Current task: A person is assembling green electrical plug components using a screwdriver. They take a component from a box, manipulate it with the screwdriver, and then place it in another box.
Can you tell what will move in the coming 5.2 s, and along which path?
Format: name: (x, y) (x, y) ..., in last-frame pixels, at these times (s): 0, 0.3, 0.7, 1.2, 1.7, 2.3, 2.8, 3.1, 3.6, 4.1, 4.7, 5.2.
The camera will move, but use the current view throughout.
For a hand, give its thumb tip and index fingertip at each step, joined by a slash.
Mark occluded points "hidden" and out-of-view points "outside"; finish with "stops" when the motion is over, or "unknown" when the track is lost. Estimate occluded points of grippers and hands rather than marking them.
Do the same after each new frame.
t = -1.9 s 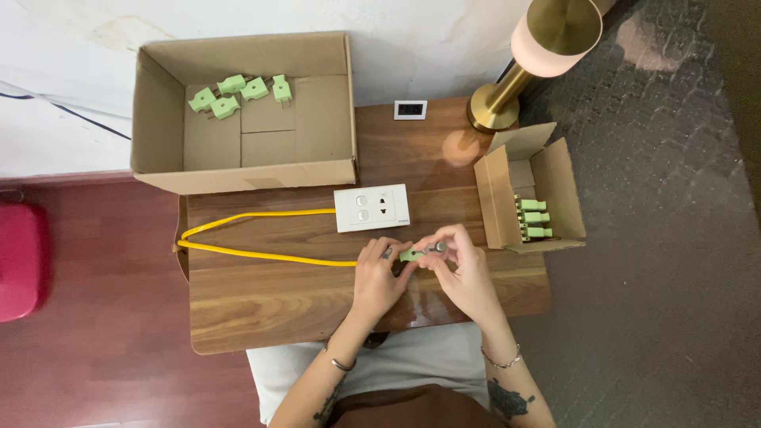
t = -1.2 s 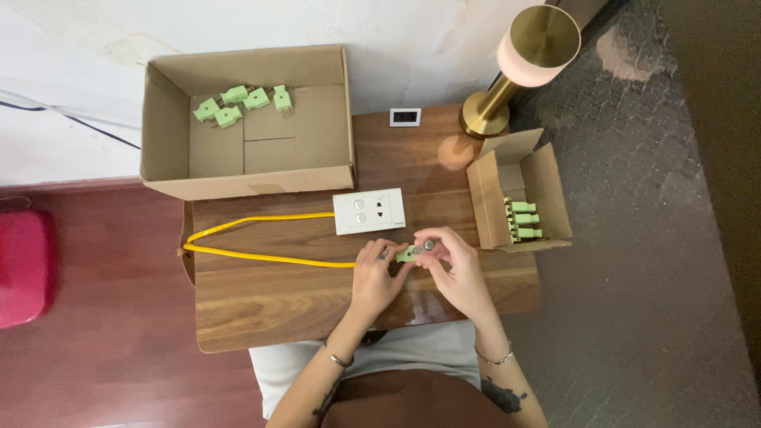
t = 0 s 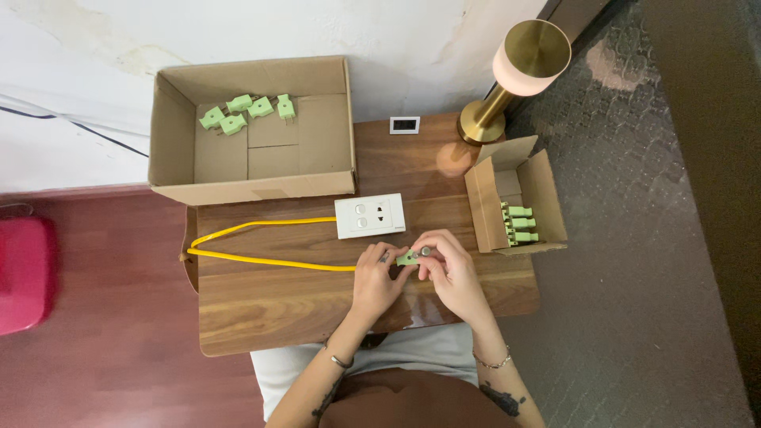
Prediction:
right hand: (421, 254)/(415, 249) (417, 259)/(414, 236) (415, 256)/(417, 248) (413, 262)/(415, 239) (421, 253)/(412, 247) (415, 257)/(417, 247) (411, 264)/(414, 236) (406, 264)/(416, 251) (419, 256)/(412, 242) (413, 258)/(415, 249) (412, 260)/(416, 241) (422, 252)/(411, 244)

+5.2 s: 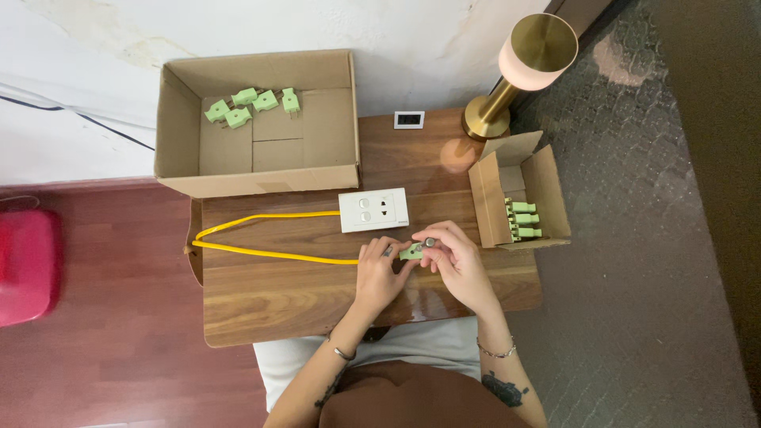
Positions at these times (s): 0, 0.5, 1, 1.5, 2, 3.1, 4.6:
right hand: (425, 246)/(415, 237) (409, 261)/(418, 249) (426, 247)/(416, 236) (413, 256)/(419, 244) (419, 254)/(416, 231) (406, 261)/(413, 241) (425, 248)/(412, 235)

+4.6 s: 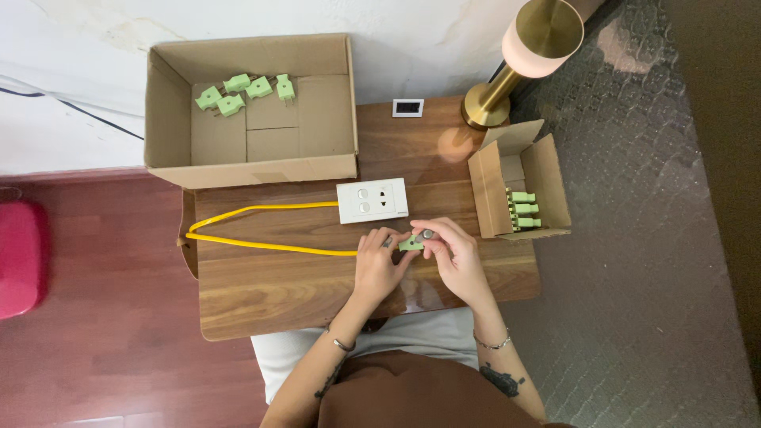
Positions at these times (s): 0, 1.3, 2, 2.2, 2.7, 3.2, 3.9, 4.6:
clear-handled tester screwdriver: (423, 235) (427, 237) (427, 237) (433, 238) (456, 219) stops
green plug cover half: (411, 243) (411, 243) (412, 243) (411, 242) (413, 243) (413, 243) (413, 258) (411, 250)
green plug base half: (411, 245) (411, 245) (412, 246) (411, 245) (413, 245) (413, 246) (413, 260) (411, 253)
small brass plug pin: hidden hidden hidden hidden (427, 237) (428, 238) (427, 253) (426, 251)
left hand: (416, 252)/(409, 237) (417, 253)/(409, 237) (417, 253)/(409, 237) (417, 254)/(409, 237) (417, 254)/(410, 237) (415, 253)/(410, 237) (410, 268)/(412, 251) (405, 263)/(407, 243)
right hand: (426, 237)/(413, 225) (420, 242)/(420, 229) (429, 237)/(416, 223) (431, 239)/(423, 224) (454, 235)/(458, 237) (450, 244)/(448, 242) (436, 246)/(431, 241) (415, 258)/(414, 242)

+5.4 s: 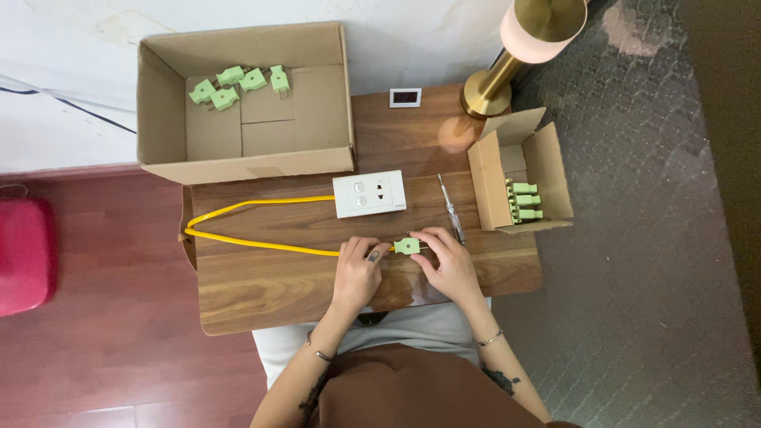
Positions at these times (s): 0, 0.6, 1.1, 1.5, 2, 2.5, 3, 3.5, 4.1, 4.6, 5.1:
green plug cover half: (408, 246) (407, 247) (407, 247) (418, 230) (420, 223) (416, 226) (413, 218) stops
right hand: (411, 256)/(411, 236) (412, 256)/(412, 239) (410, 256)/(410, 238) (420, 239)/(426, 224) (427, 230)/(427, 219) (422, 232)/(416, 225) (420, 229)/(412, 218) (425, 231)/(419, 222) (428, 244)/(427, 243) (427, 240)/(425, 241) (432, 234)/(431, 234)

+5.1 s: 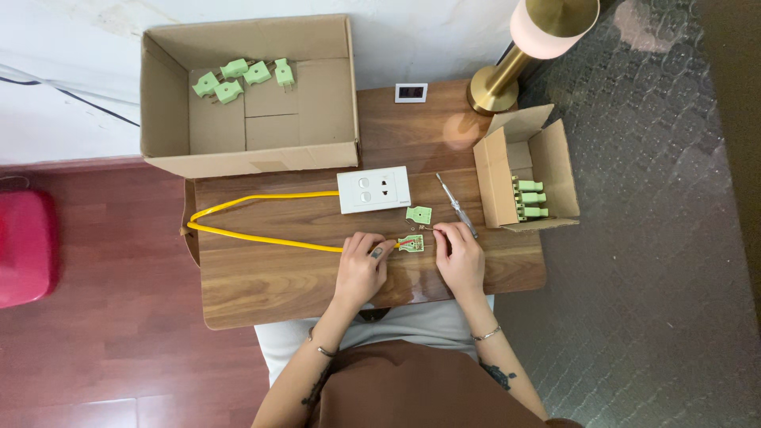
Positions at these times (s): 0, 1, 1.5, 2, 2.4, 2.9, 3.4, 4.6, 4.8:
small brass plug pin: (427, 246) (426, 246) (428, 233) stops
left hand: (388, 248)/(392, 245) (389, 248)/(393, 246) (389, 247)/(393, 245) (389, 247)/(392, 245) (391, 250)/(392, 246) (372, 235)/(374, 236) (373, 218)/(375, 220) (414, 254)/(410, 237) (413, 254)/(410, 238)
right hand: (436, 231)/(435, 231) (427, 249)/(425, 247) (437, 240)/(435, 239) (430, 242)/(428, 236) (417, 251)/(418, 236) (418, 251)/(419, 237) (418, 251)/(419, 237) (434, 237)/(434, 235) (433, 238)/(433, 235)

